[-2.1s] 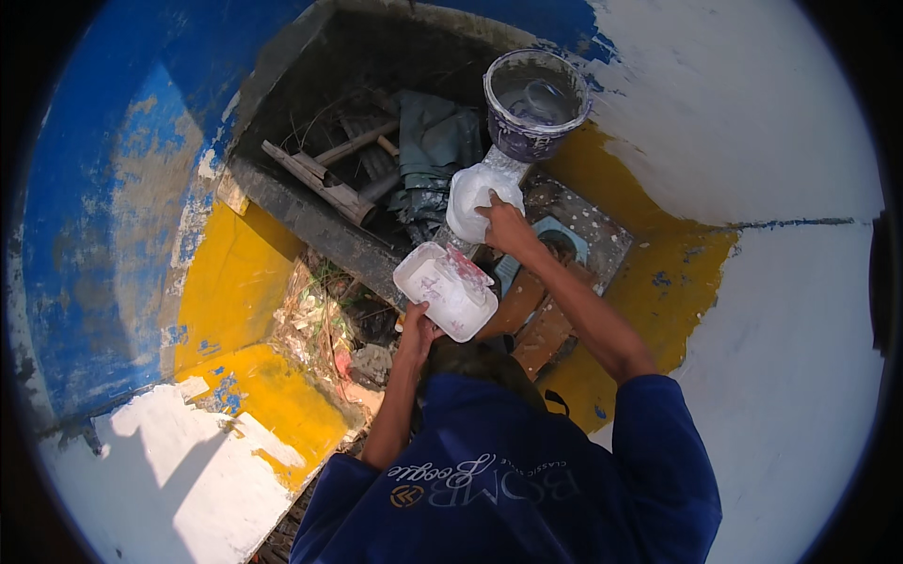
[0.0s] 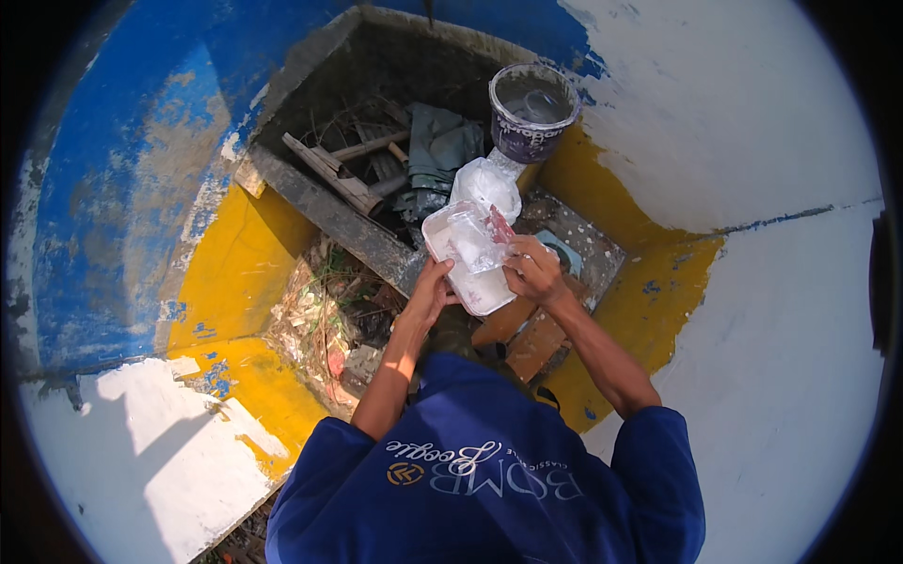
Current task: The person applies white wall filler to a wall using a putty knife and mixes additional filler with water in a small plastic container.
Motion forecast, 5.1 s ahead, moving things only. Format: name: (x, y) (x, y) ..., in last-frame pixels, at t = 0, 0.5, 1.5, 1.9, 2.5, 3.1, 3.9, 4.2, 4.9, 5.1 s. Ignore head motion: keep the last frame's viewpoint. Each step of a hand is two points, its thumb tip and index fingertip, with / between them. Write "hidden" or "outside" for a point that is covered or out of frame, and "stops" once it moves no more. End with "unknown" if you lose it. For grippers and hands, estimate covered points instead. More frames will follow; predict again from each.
white rectangular plastic container: (470, 259) (468, 257) (474, 255) (477, 259) (481, 263) (484, 264) (494, 264) (491, 265) (451, 291) (454, 286)
red-handled putty knife: (499, 227) (501, 222) (507, 226) (507, 228) (513, 229) hidden hidden hidden (477, 273) (480, 269)
powder-coated plastic cup: (477, 243) (480, 228) (487, 233) (487, 246) (496, 252) (500, 253) (506, 244) (501, 244) (479, 199) (482, 205)
left hand: (450, 261)/(452, 245) (448, 260)/(450, 242) (457, 262)/(451, 244) (459, 267)/(454, 245) (462, 269)/(461, 248) (465, 268)/(461, 246) (472, 277)/(474, 255) (470, 276)/(467, 253) (431, 298)/(431, 281) (434, 292)/(433, 276)
right hand: (506, 262)/(511, 262) (511, 255)/(517, 256) (511, 262)/(506, 256) (516, 261)/(508, 253) (518, 272)/(508, 258) (514, 271)/(520, 267) (522, 269)/(531, 269) (519, 268)/(523, 265) (491, 208)/(482, 198) (493, 223)/(483, 213)

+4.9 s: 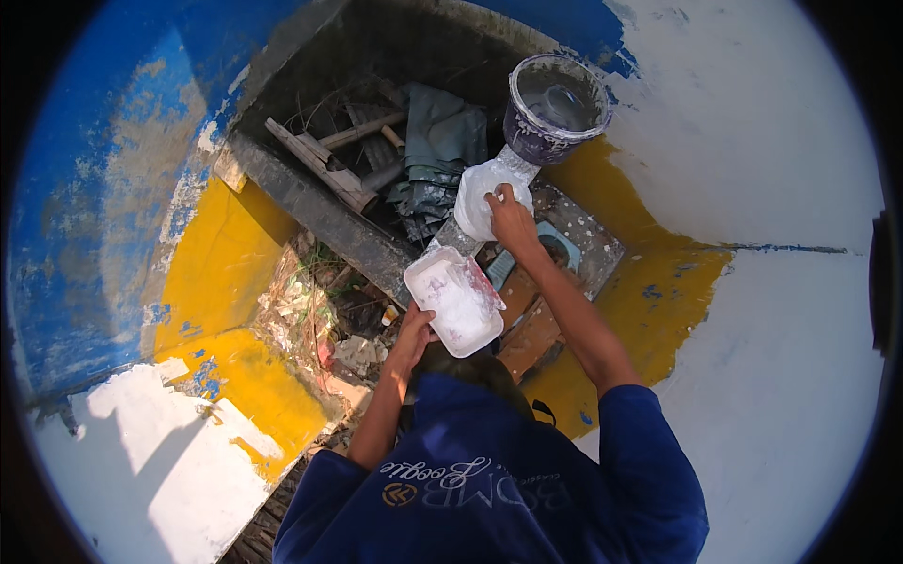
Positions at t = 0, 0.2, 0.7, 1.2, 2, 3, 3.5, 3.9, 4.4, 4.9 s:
white rectangular plastic container: (453, 302) (456, 296) (454, 291) (463, 276) (494, 272) (471, 315) (446, 284) (449, 227) (465, 216) (522, 184)
red-handled putty knife: (481, 283) (485, 278) (482, 271) (492, 256) hidden (500, 297) (475, 260) (479, 194) (498, 187) (560, 163)
powder-coated plastic cup: (485, 202) (488, 207) (487, 214) (503, 207) (529, 269) (519, 207) hidden hidden hidden hidden
clear plastic measuring cup: (560, 107) (560, 107) (560, 107) (560, 107) (560, 107) (560, 107) (561, 102) (544, 110) (555, 98) (647, 133)
left hand: (432, 312)/(431, 289) (435, 305)/(433, 283) (434, 302)/(432, 279) (441, 283)/(438, 264) (474, 280)/(470, 249) (449, 323)/(449, 299) (424, 301)/(428, 278) (428, 245)/(418, 223) (445, 232)/(436, 210) (504, 195)/(488, 173)
right hand: (498, 213)/(489, 200) (499, 229)/(489, 216) (492, 215)/(492, 209) (522, 213)/(519, 201) (543, 307)/(537, 297) (537, 214)/(538, 204) (554, 116)/(564, 109) (554, 109)/(559, 105) (557, 106)/(566, 101) (655, 152)/(669, 139)

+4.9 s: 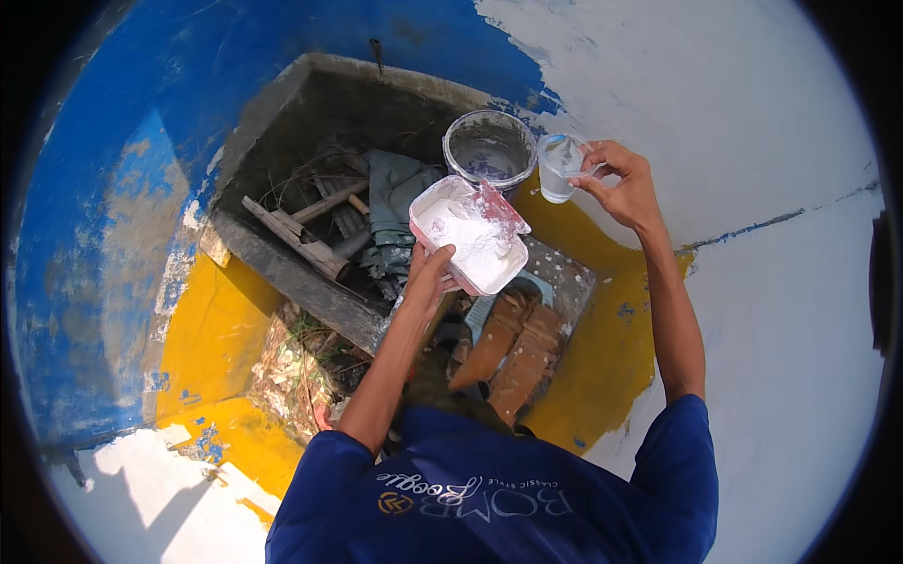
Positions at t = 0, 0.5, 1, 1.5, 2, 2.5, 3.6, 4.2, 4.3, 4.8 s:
white rectangular plastic container: (467, 235) (517, 277) (530, 288) (533, 282) (534, 283) (506, 283) (516, 333) (585, 402) (585, 406) (591, 418)
red-handled putty knife: (498, 210) (550, 255) (560, 267) (564, 262) (565, 264) (536, 264) (540, 344) (608, 416) (624, 426) (619, 433)
clear plastic measuring cup: (559, 168) (585, 303) (600, 319) (602, 317) (598, 315) (579, 219) (514, 178) hidden hidden hidden
left hand: (450, 247)/(438, 230) (502, 287)/(489, 268) (515, 301)/(502, 276) (516, 295)/(505, 271) (517, 295)/(507, 268) (487, 296)/(476, 271) (512, 359)/(509, 321) (575, 416)/(578, 384) (575, 419)/(580, 390) (579, 434)/(585, 407)
right hand: (571, 183)/(584, 167) (588, 314)/(603, 298) (614, 329)/(627, 310) (610, 326)/(622, 308) (607, 323)/(622, 308) (589, 245)/(605, 236) (545, 362)/(554, 344) (607, 429)/(610, 424) (620, 438)/(622, 434) (615, 445)/(614, 441)

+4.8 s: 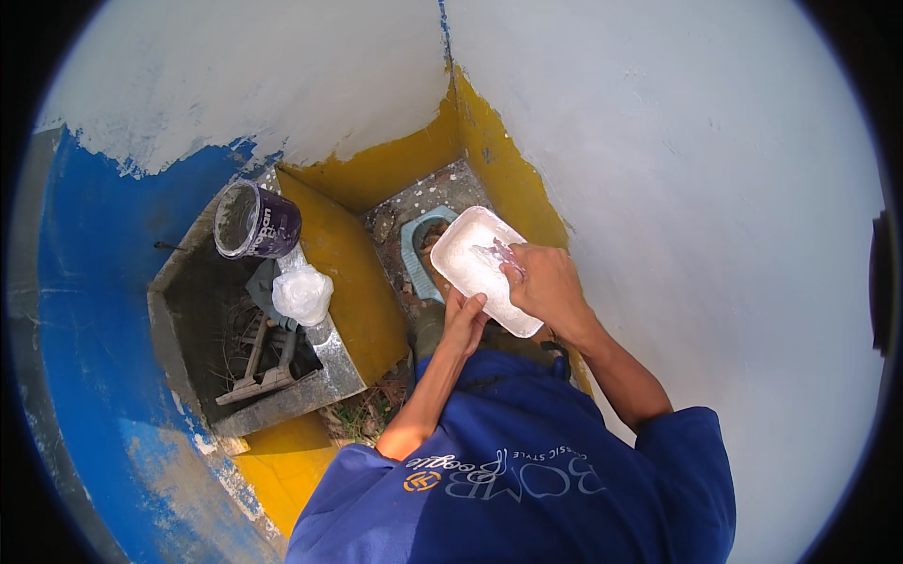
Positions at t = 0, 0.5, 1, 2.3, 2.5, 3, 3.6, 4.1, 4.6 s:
white rectangular plastic container: (487, 269) (509, 247) (503, 258) (563, 333) (569, 328) (552, 315) (533, 303) (532, 289) (533, 291)
red-handled putty knife: (504, 255) (501, 260) (518, 254) (579, 343) (572, 346) (586, 335) (585, 319) (539, 283) (559, 292)
left hand: (482, 294)/(480, 266) (492, 274)/(497, 254) (483, 271)/(497, 245) (547, 353)/(560, 325) (545, 347)/(557, 316) (532, 320)/(548, 298) (503, 278)/(548, 275) (494, 254)/(537, 257) (501, 257)/(547, 264)
right hand: (512, 268)/(512, 264) (506, 274)/(510, 268) (515, 269)/(523, 266) (577, 359)/(581, 360) (566, 359)/(571, 363) (594, 338)/(601, 327) (585, 329)/(593, 316) (528, 290)/(536, 302) (552, 302)/(557, 306)

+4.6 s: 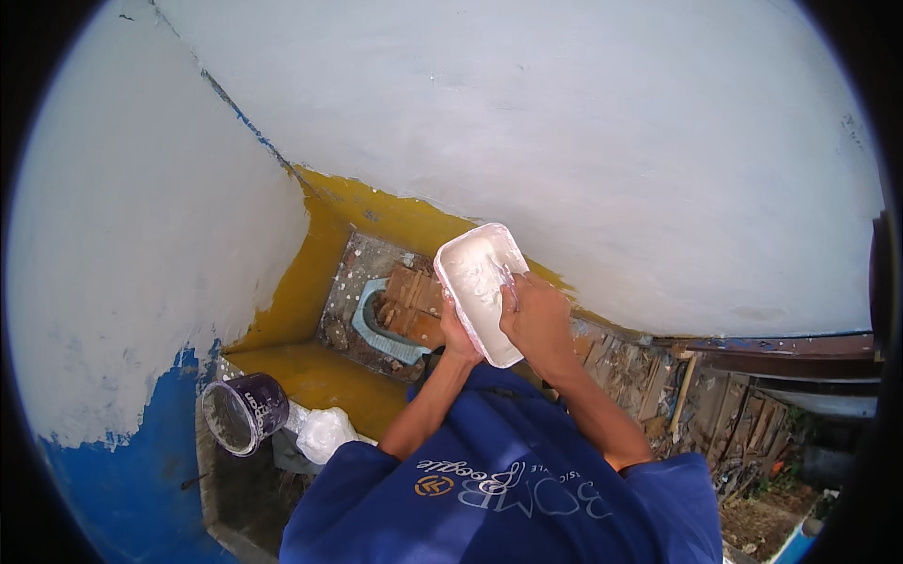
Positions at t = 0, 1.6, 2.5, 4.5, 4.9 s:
white rectangular plastic container: (487, 292) (515, 311) (507, 309) (487, 315) (495, 318)
red-handled putty knife: (505, 278) (535, 299) (516, 279) (500, 311) (493, 300)
left hand: (444, 288)/(480, 264) (473, 318)/(502, 289) (464, 311)/(489, 279) (460, 319)/(473, 291) (463, 319)/(475, 292)
right hand: (506, 289)/(513, 288) (546, 311)/(549, 311) (524, 297)/(529, 293) (504, 327)/(512, 324) (497, 314)/(505, 313)

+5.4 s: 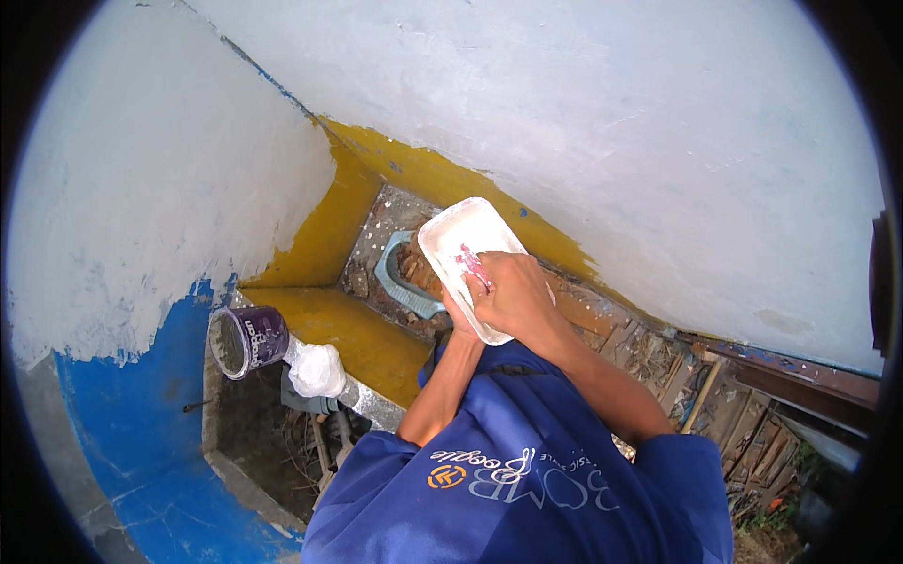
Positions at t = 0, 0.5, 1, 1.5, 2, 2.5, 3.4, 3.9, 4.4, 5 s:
white rectangular plastic container: (477, 268) (491, 265) (491, 261) (495, 252) (496, 256) (492, 258) (480, 259) (483, 253) stops
red-handled putty knife: (473, 265) (504, 235) (515, 226) (500, 244) (485, 224) (492, 256) (497, 236) (499, 239) (489, 243) (483, 239)
left hand: (444, 272)/(466, 246) (453, 259)/(481, 232) (439, 263)/(470, 235) (450, 254)/(480, 228) (450, 253)/(481, 225) (444, 255)/(481, 228) (435, 258)/(466, 229) (437, 252)/(469, 224) stops
right hand: (470, 280)/(485, 281) (502, 253)/(514, 254) (512, 241)/(521, 241) (504, 253)/(511, 252) (485, 239)/(500, 242) (496, 266)/(508, 266) (494, 253)/(508, 254) (495, 254)/(505, 256) (491, 253)/(502, 252) (484, 250)/(496, 250)

